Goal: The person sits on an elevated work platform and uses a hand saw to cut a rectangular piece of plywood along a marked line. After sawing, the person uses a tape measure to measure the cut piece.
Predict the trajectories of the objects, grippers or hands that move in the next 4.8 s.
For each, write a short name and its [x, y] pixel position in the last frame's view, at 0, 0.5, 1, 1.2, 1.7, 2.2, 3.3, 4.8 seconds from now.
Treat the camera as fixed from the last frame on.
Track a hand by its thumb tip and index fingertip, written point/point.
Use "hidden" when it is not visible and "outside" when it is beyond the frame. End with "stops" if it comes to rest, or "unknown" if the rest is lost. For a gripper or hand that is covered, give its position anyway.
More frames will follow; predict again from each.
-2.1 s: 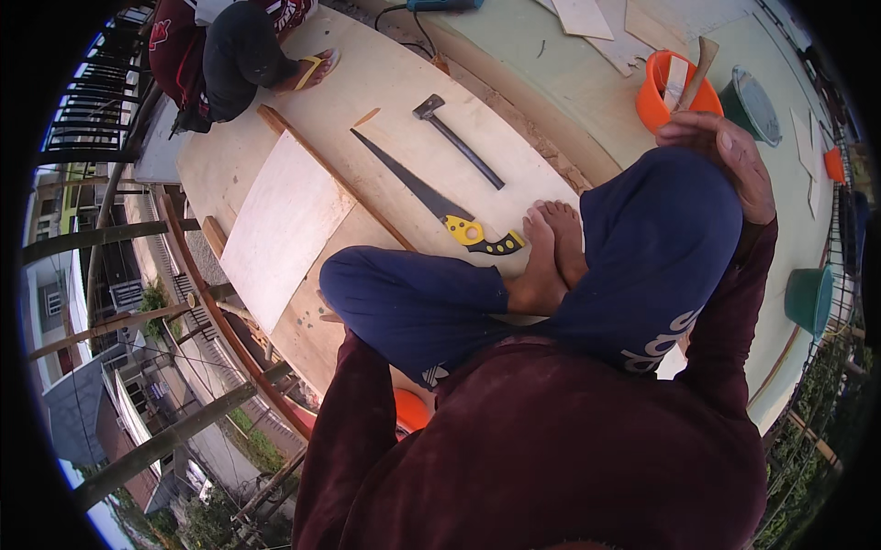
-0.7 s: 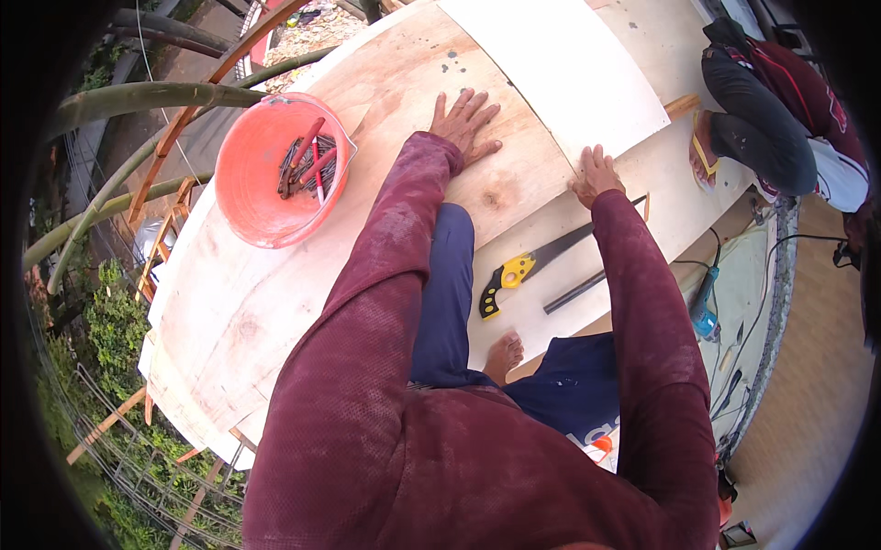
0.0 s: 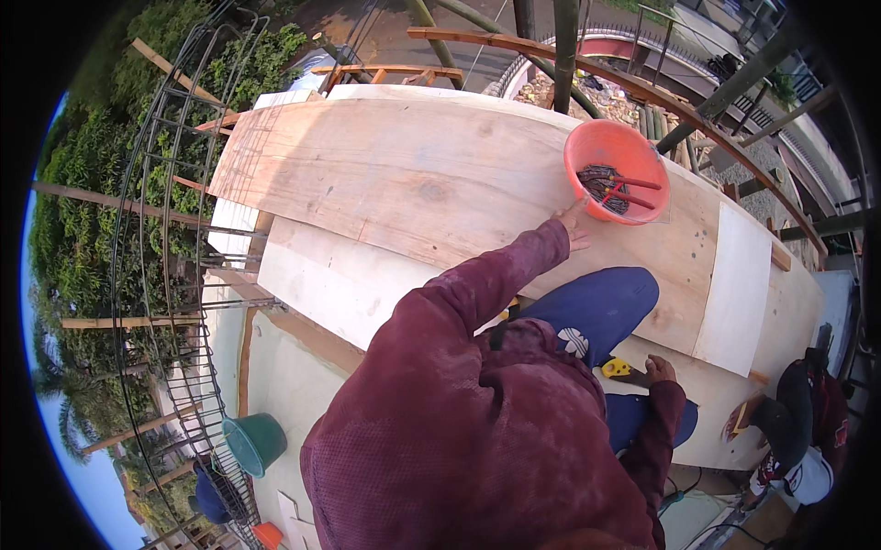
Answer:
salmon-orange bucket holding nails and pliers: [615, 172] [607, 163] [692, 190] [752, 344] [600, 518] [551, 526] hidden hidden
left hand: [589, 197]/[570, 208] [571, 170]/[575, 173] [646, 193]/[649, 190] [718, 302]/[722, 299] [641, 469]/[665, 472] [645, 396]/[660, 392] [581, 259]/[585, 229] [507, 279]/[511, 246]
right hand: [649, 360]/[652, 353] [633, 347]/[638, 342] [692, 333]/[699, 323] [724, 411]/[726, 399] [577, 508]/[579, 505] [533, 519]/[534, 513] [701, 459]/[697, 457] unknown

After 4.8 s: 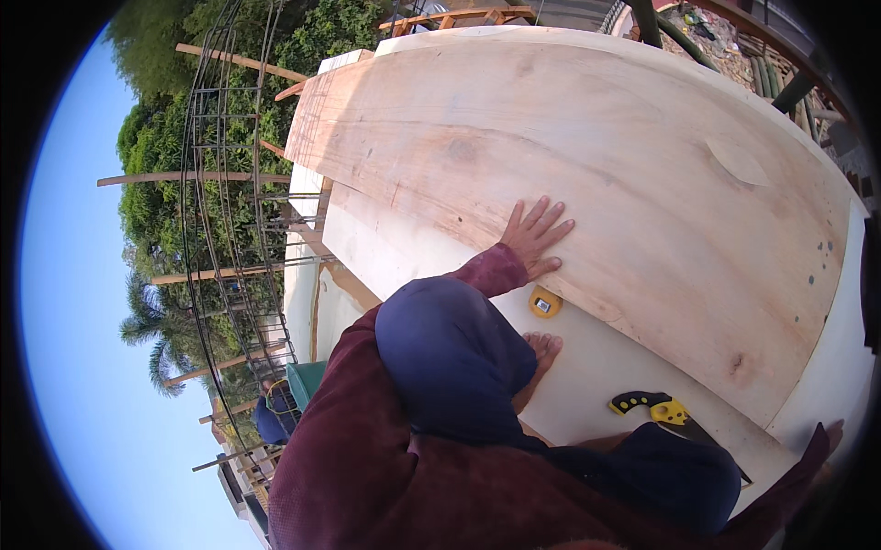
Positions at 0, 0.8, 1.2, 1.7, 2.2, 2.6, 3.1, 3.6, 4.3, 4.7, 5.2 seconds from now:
yellow tape measure: [545, 301] [545, 301] [545, 301] [545, 301] [545, 301] [545, 301] [358, 358] [497, 414] [634, 430] [682, 545] [638, 492]
left hand: [560, 263]/[570, 221] [527, 231]/[535, 191] [581, 233]/[601, 199] [560, 195]/[569, 174] [539, 319]/[542, 309] [571, 331]/[571, 322] [348, 356]/[360, 343] [521, 400]/[504, 316] [628, 352]/[642, 349] [435, 227]/[432, 217] [476, 230]/[492, 225]

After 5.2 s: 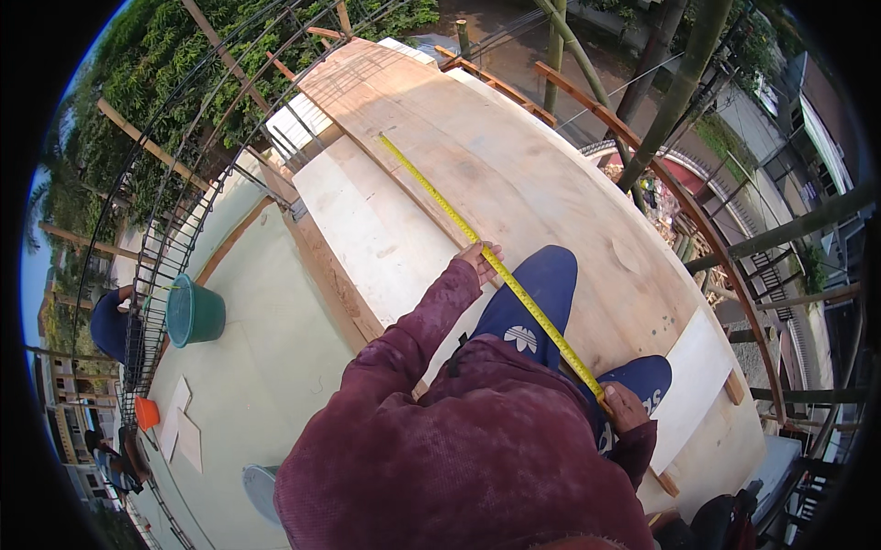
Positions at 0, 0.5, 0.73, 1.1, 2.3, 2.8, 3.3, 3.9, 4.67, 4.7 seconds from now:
yellow tape measure: [608, 400] [656, 490] [622, 429] [632, 443] [538, 278] [635, 322] [650, 427] [664, 488] stops
left hand: [477, 238]/[486, 241] [403, 177]/[413, 177] [438, 186]/[445, 187] [419, 175]/[428, 177] [429, 168]/[429, 167] [480, 179]/[465, 163] [615, 337]/[620, 316] [619, 396]/[648, 370] [621, 388]/[647, 368] [621, 387]/[646, 367]
right hand: [609, 396]/[602, 394] [662, 483]/[648, 480] [625, 426]/[615, 423] [635, 445]/[625, 437] [537, 258]/[532, 270] [627, 319]/[624, 318] [639, 428]/[637, 421] [653, 484]/[656, 480] stops

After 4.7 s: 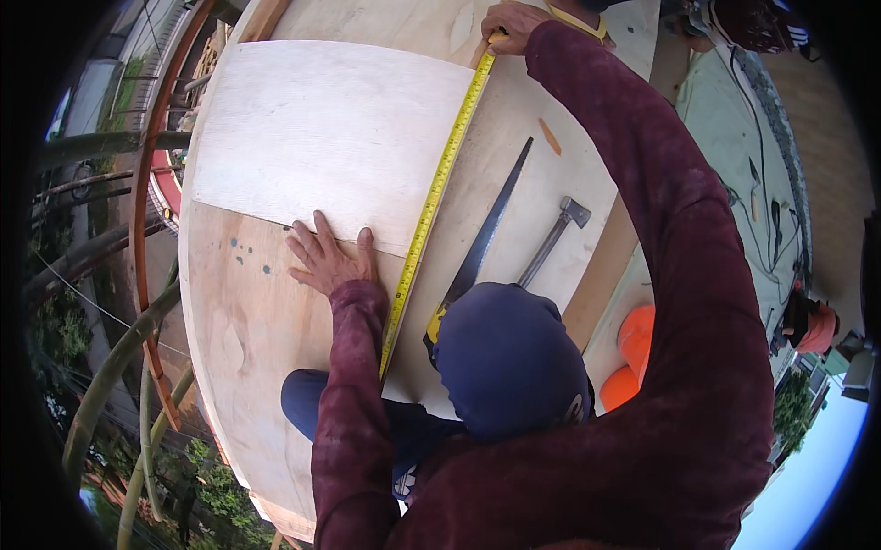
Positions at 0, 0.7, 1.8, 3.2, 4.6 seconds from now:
yellow tape measure: [497, 41] [501, 38] [487, 34] [419, 427] [516, 372]
left hand: [365, 231]/[314, 214] [375, 229]/[315, 212] [381, 278]/[336, 244] [392, 472]/[401, 468] [389, 470]/[390, 469]
right hand: [493, 41]/[491, 37] [495, 49]/[492, 33] [487, 42]/[486, 24] [440, 451]/[417, 415] [523, 407]/[476, 344]

